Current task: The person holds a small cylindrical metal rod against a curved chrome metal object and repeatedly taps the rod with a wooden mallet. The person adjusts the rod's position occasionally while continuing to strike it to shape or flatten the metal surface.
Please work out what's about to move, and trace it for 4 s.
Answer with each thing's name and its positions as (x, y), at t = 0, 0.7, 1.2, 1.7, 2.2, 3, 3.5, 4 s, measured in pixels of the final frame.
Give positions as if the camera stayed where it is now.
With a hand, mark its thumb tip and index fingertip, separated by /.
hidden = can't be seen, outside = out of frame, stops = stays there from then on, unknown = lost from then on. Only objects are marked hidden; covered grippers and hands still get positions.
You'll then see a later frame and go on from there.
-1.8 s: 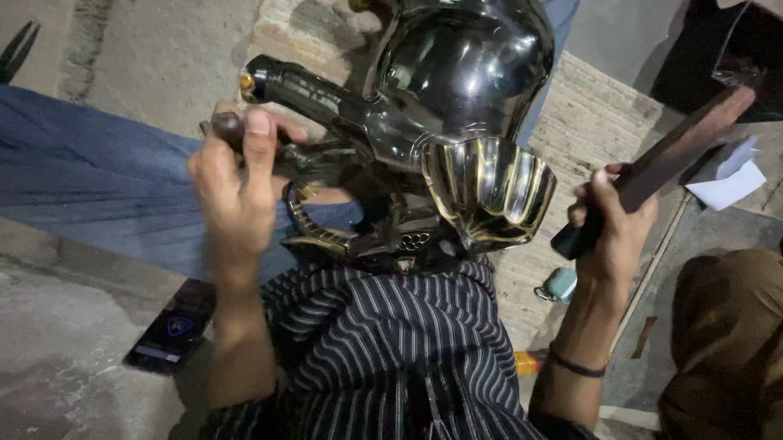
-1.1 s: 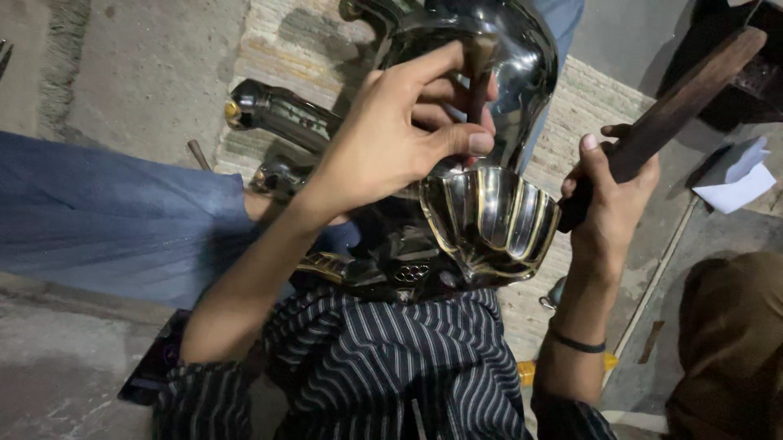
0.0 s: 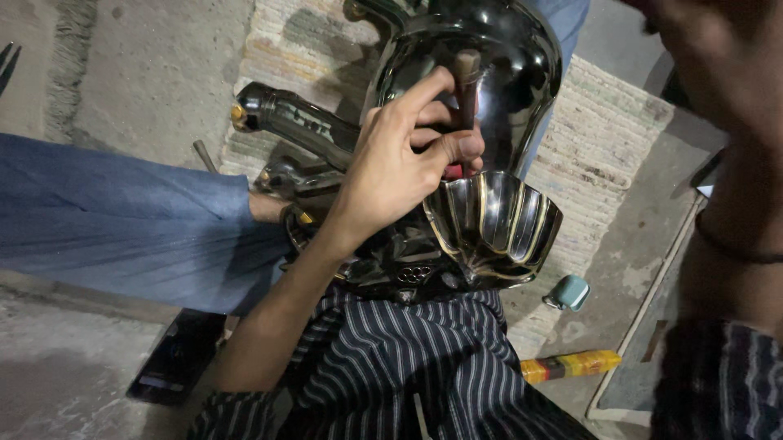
small metal rod with red tip: (466, 110) (465, 115) (468, 119) (497, 119) (507, 122) (507, 129) (506, 126) (486, 122)
flat wooden mallet: hidden hidden (534, 52) (652, 48) (644, 74) (611, 99) (668, 38) (583, 62)
left hand: (480, 137)/(476, 106) (458, 142)/(464, 107) (478, 148)/(472, 116) (491, 152)/(508, 91) (495, 156)/(521, 91) (501, 161)/(526, 93) (492, 153)/(513, 81) (472, 148)/(485, 83)

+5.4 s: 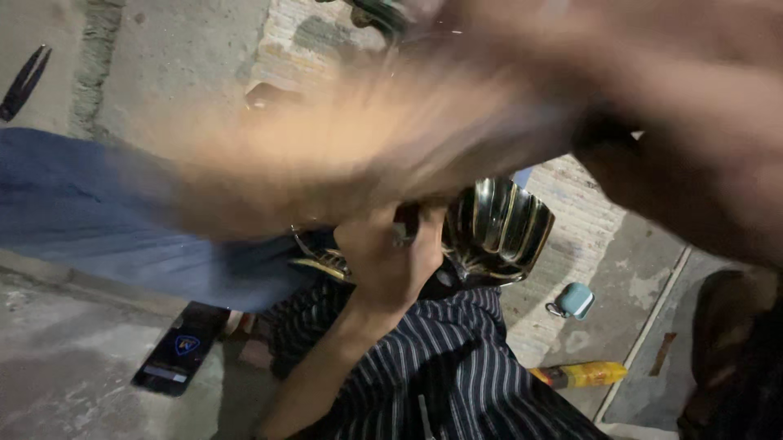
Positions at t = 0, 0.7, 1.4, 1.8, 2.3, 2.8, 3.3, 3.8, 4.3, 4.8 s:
small metal rod with red tip: hidden (485, 128) (489, 132) (510, 137) (518, 152) (526, 177) (513, 160) (507, 152) (489, 153) (449, 162)
flat wooden mallet: (410, 141) (685, 78) (589, 75) (664, 96) (664, 128) (671, 172) (609, 126) (667, 82) (684, 47) (524, 97)
left hand: (437, 196)/(424, 182) (486, 159)/(502, 95) (475, 142)/(500, 93) (481, 148)/(515, 101) (498, 172)/(543, 119) (498, 202)/(554, 153) (482, 174)/(519, 130) (484, 167)/(506, 120) (477, 173)/(478, 130) (459, 173)/(448, 155)
right hand: (546, 125)/(499, 68) (607, 127)/(670, 73) (631, 101)/(639, 48) (601, 118)/(609, 61) (600, 163)/(653, 109) (601, 178)/(647, 145) (598, 166)/(623, 96) (629, 140)/(633, 86) (615, 136)/(591, 60) (576, 97)/(545, 37)

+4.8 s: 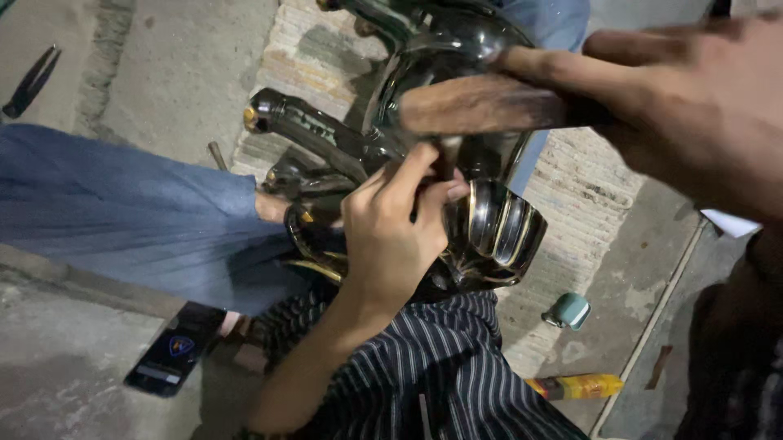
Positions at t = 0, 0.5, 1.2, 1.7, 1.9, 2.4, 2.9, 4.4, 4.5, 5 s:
small metal rod with red tip: (447, 166) (460, 161) (477, 155) (474, 146) (478, 147) (498, 162) (519, 185) (477, 165) (473, 170) (430, 186)
flat wooden mallet: (520, 105) (419, 145) (688, 101) (698, 92) (700, 76) (584, 126) (667, 160) (663, 99) (576, 117) (479, 119)
left hand: (456, 178)/(445, 159) (437, 194)/(421, 195) (482, 173)/(500, 123) (472, 161)/(490, 112) (471, 164)/(493, 124) (478, 170)/(507, 143) (489, 188)/(544, 157) (474, 186)/(480, 145) (472, 187)/(476, 147) (445, 197)/(439, 188)
right hand: (570, 106)/(540, 48) (569, 118)/(468, 89) (618, 142)/(690, 92) (618, 129)/(651, 87) (619, 122)/(644, 84) (597, 150)/(608, 92) (614, 183)/(629, 158) (598, 135)/(581, 88) (605, 145)/(584, 80) (555, 134)/(499, 80)

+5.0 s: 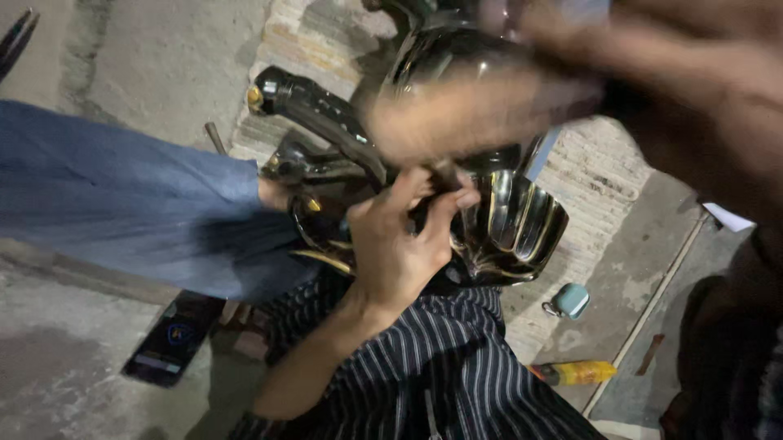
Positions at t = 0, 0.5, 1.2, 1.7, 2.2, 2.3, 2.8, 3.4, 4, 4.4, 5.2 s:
small metal rod with red tip: (445, 177) (461, 170) (484, 160) (485, 153) (505, 177) (509, 178) (525, 191) (512, 181) (494, 177) (467, 183) (415, 196)
flat wooden mallet: (502, 108) (457, 175) (642, 138) (750, 79) (718, 97) (609, 135) (691, 176) (610, 145) (588, 130) (557, 131) (533, 69)
left hand: (460, 189)/(455, 180) (447, 203)/(438, 186) (487, 178)/(502, 135) (478, 172)/(497, 131) (491, 182)/(521, 152) (492, 182)/(531, 153) (502, 195)/(556, 172) (474, 185)/(514, 160) (495, 189)/(496, 164) (473, 192)/(478, 171) (451, 201)/(444, 188)
right hand: (580, 125)/(527, 66) (550, 152)/(444, 121) (587, 94)/(613, 90) (650, 98)/(712, 43) (647, 122)/(682, 97) (655, 138)/(689, 112) (629, 185)/(649, 172) (638, 162)/(648, 118) (645, 146)/(627, 100) (634, 136)/(600, 89) (588, 119)/(589, 55)

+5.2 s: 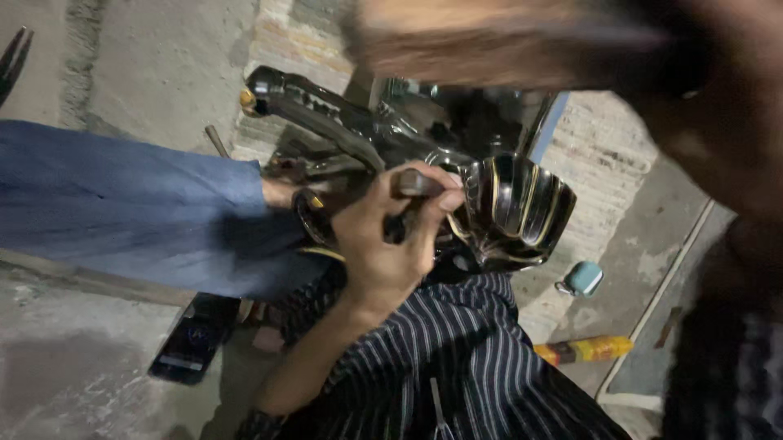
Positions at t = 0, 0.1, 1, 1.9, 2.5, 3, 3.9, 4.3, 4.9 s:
small metal rod with red tip: (418, 186) (427, 178) (480, 154) (538, 204) (552, 218) (540, 179) (540, 168) (541, 173) (530, 176)
flat wooden mallet: (532, 46) (699, 39) hidden (662, 195) (736, 219) (740, 169) hidden hidden (654, 126)
left hand: (455, 188)/(446, 176) (452, 184)/(453, 163) (478, 171)/(492, 138) (489, 189)/(558, 179) (520, 220)/(571, 202) (518, 199)/(559, 153) (502, 174)/(552, 141) (503, 180)/(546, 151) (506, 187)/(543, 152)
right hand: (592, 94)/(590, 27) (626, 88)/(641, 51) (655, 131)/(659, 82) (654, 167)/(693, 149) (668, 182)/(692, 177) (674, 169)/(725, 140) (664, 153)/(673, 118) (667, 150)/(673, 111) (648, 148)/(647, 104)

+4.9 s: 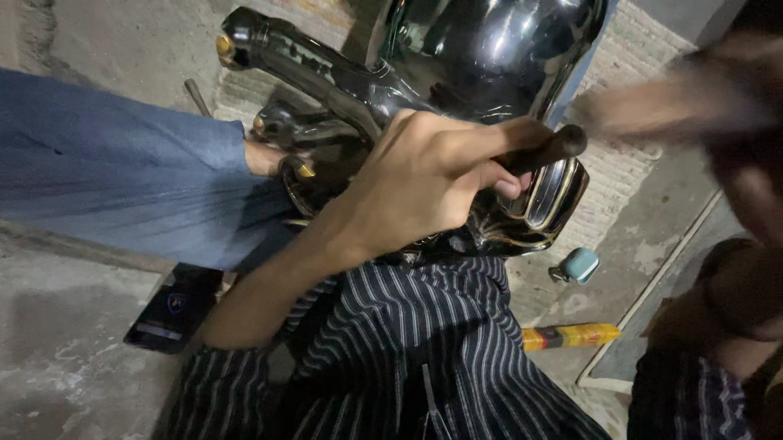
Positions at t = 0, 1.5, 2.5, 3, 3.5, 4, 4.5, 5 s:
small metal rod with red tip: (536, 156) (500, 158) (509, 179) (546, 224) (536, 202) (444, 171) (436, 172) hidden
flat wooden mallet: (679, 108) hidden (655, 154) (735, 229) (731, 222) (768, 105) (739, 55) (374, 156)
left hand: (509, 167)/(552, 130) (480, 162)/(510, 139) (485, 184)/(518, 164) (504, 214)/(558, 208) (497, 200)/(560, 193) (451, 181)/(456, 154) (448, 176)/(453, 169) (447, 198)/(448, 158)
right hand: (669, 132)/(673, 81) (716, 102)/(696, 90) (661, 119)/(674, 85) (664, 175)/(689, 173) (666, 179)/(706, 178) (710, 108)/(731, 86) (633, 92)/(612, 49) (538, 84)/(442, 36)

